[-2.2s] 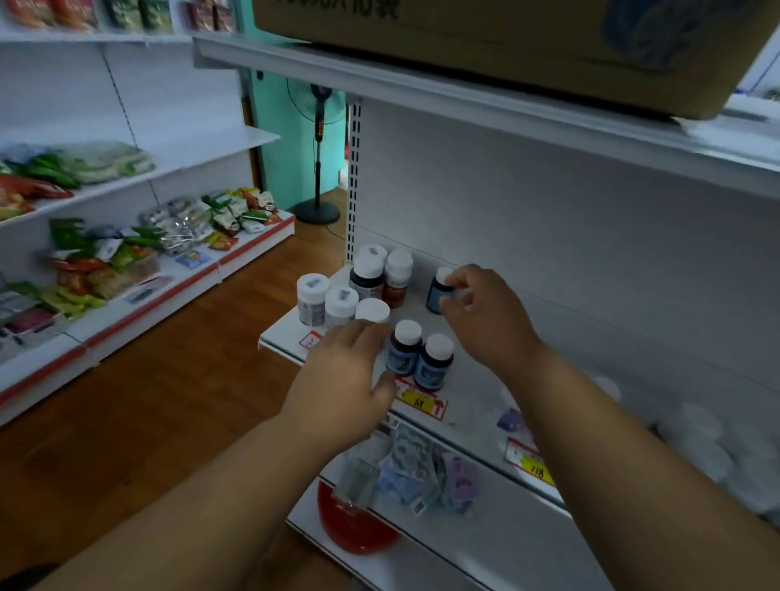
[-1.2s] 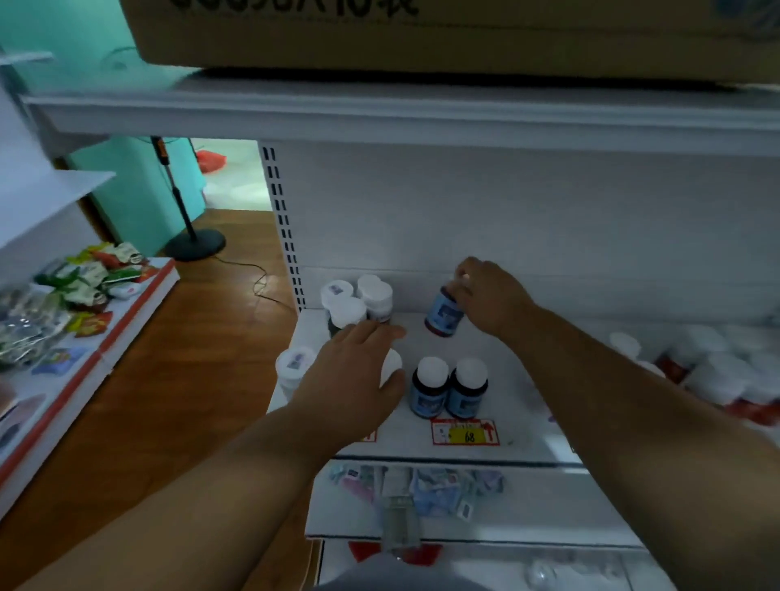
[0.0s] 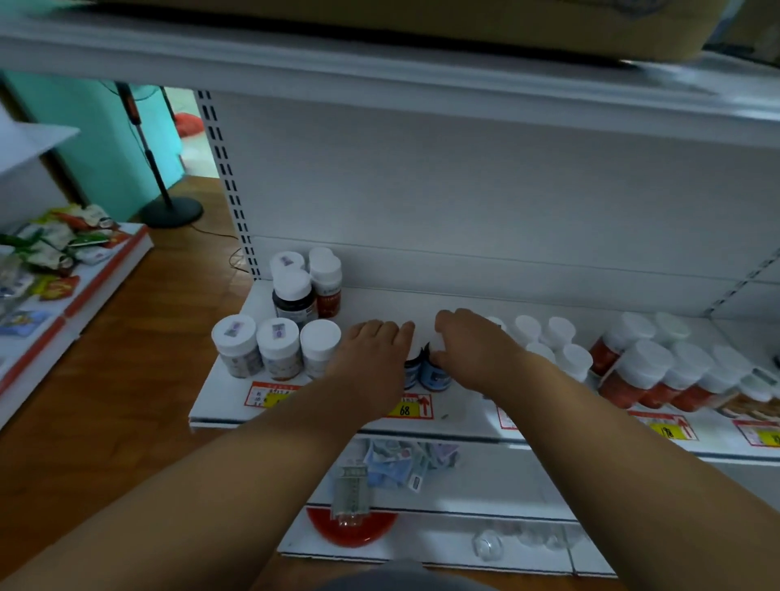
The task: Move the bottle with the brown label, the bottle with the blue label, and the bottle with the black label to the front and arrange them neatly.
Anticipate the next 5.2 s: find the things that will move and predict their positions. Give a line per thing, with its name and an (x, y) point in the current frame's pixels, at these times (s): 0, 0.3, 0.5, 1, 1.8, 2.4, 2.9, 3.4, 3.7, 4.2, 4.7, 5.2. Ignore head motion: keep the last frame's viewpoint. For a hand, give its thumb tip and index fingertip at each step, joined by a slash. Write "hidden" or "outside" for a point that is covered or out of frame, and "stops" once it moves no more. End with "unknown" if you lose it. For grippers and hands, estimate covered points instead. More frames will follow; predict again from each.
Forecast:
black bottle with white and pink label: (294, 299) (294, 299) (304, 297) (288, 271) (763, 452) outside outside outside outside hidden hidden hidden
left hand: (402, 365)/(409, 313) (378, 347)/(372, 298) (295, 323)/(287, 284) (254, 293)/(238, 245) outside/(763, 446) outside outside outside outside outside (672, 448)/(613, 406) (386, 361)/(347, 342)
right hand: (430, 351)/(440, 332) (398, 297)/(398, 281) (312, 289)/(304, 263) (271, 250)/(286, 242) outside outside outside outside outside outside (687, 387)/(680, 377) (353, 289)/(346, 267)

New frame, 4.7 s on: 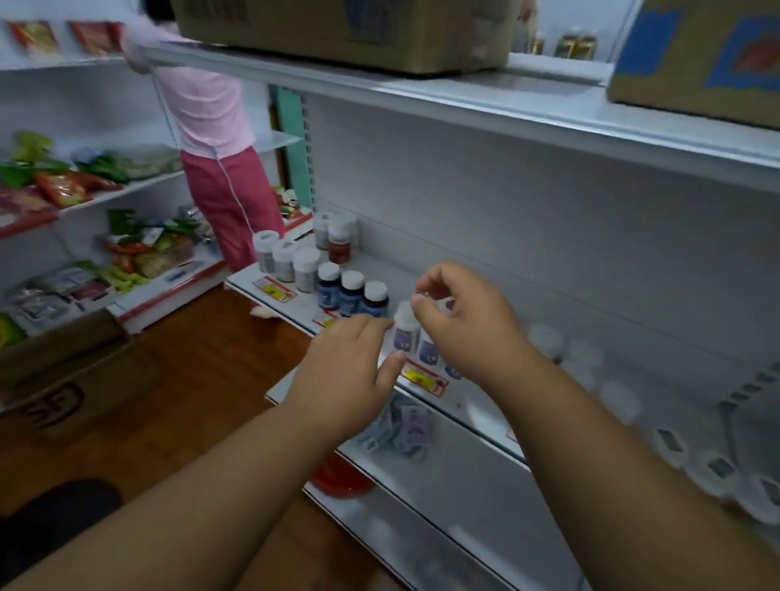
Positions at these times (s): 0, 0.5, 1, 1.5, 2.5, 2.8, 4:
white bottle with red label: (340, 241) (338, 240) (352, 254) (375, 248) (686, 354) (618, 365) (625, 377)
left hand: (403, 348)/(391, 315) (296, 252)/(288, 240) (290, 222)/(298, 211) (315, 221)/(337, 206) (601, 402)/(606, 330) (599, 408)/(600, 337) (467, 292)/(470, 263)
right hand: (414, 297)/(418, 292) (312, 216)/(319, 207) (319, 231)/(330, 221) (352, 202)/(363, 196) (700, 341)/(739, 320) (612, 355)/(629, 341) (516, 266)/(517, 261)

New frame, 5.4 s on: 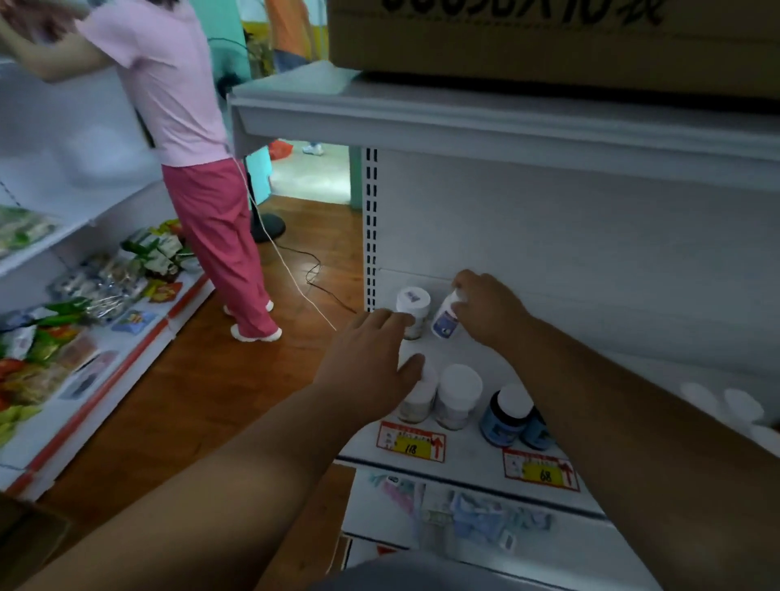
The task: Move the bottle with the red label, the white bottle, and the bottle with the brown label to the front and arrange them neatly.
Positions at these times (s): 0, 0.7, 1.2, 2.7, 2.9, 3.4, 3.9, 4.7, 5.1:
white bottle with purple-blue label: (448, 314) (713, 415) (731, 358) (664, 361) (672, 357) (667, 358) (640, 388) (643, 392) (645, 393)
small bottle with orange-brown label: hidden hidden hidden (684, 402) (665, 398) (620, 385) (613, 380) outside outside
left hand: (423, 353)/(412, 311) (733, 462)/(683, 390) (721, 447)/(699, 421) (655, 381)/(652, 364) (644, 389)/(659, 369) (611, 367)/(611, 341) (600, 368)/(603, 343) outside outside
right hand: (459, 303)/(460, 289) (769, 390)/(771, 361) (763, 350)/(775, 332) (684, 349)/(694, 341) (691, 344)/(702, 337) (682, 349)/(694, 339) (641, 391)/(657, 389) outside outside

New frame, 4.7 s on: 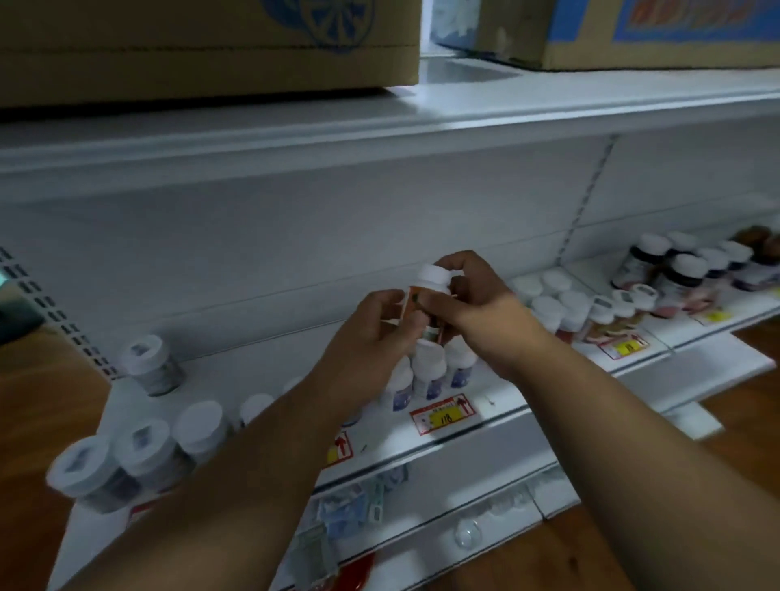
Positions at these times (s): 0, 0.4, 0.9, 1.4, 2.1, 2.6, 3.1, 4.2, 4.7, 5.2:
small bottle with orange-brown label: (427, 302) (680, 326) (735, 275) (647, 263) (643, 279) (709, 293) hidden hidden hidden hidden
white jar with white and brown label: (151, 364) (151, 364) (151, 364) (151, 364) (151, 364) (151, 364) (151, 364) (95, 373) (54, 376) (57, 376)
left hand: (420, 312)/(412, 293) (662, 361)/(614, 317) (683, 330)/(660, 312) (648, 334)/(627, 311) (650, 335)/(628, 302) (556, 407)/(540, 382) (256, 531)/(233, 501) (38, 432)/(23, 391) (27, 438)/outside (44, 448)/(7, 427)
right hand: (420, 295)/(428, 274) (666, 307)/(676, 294) (717, 257)/(733, 254) (615, 263)/(617, 254) (606, 277)/(603, 276) (566, 330)/(568, 327) (236, 454)/(245, 447) (72, 349)/(96, 335) (71, 361)/(45, 344) (36, 352)/(48, 333)

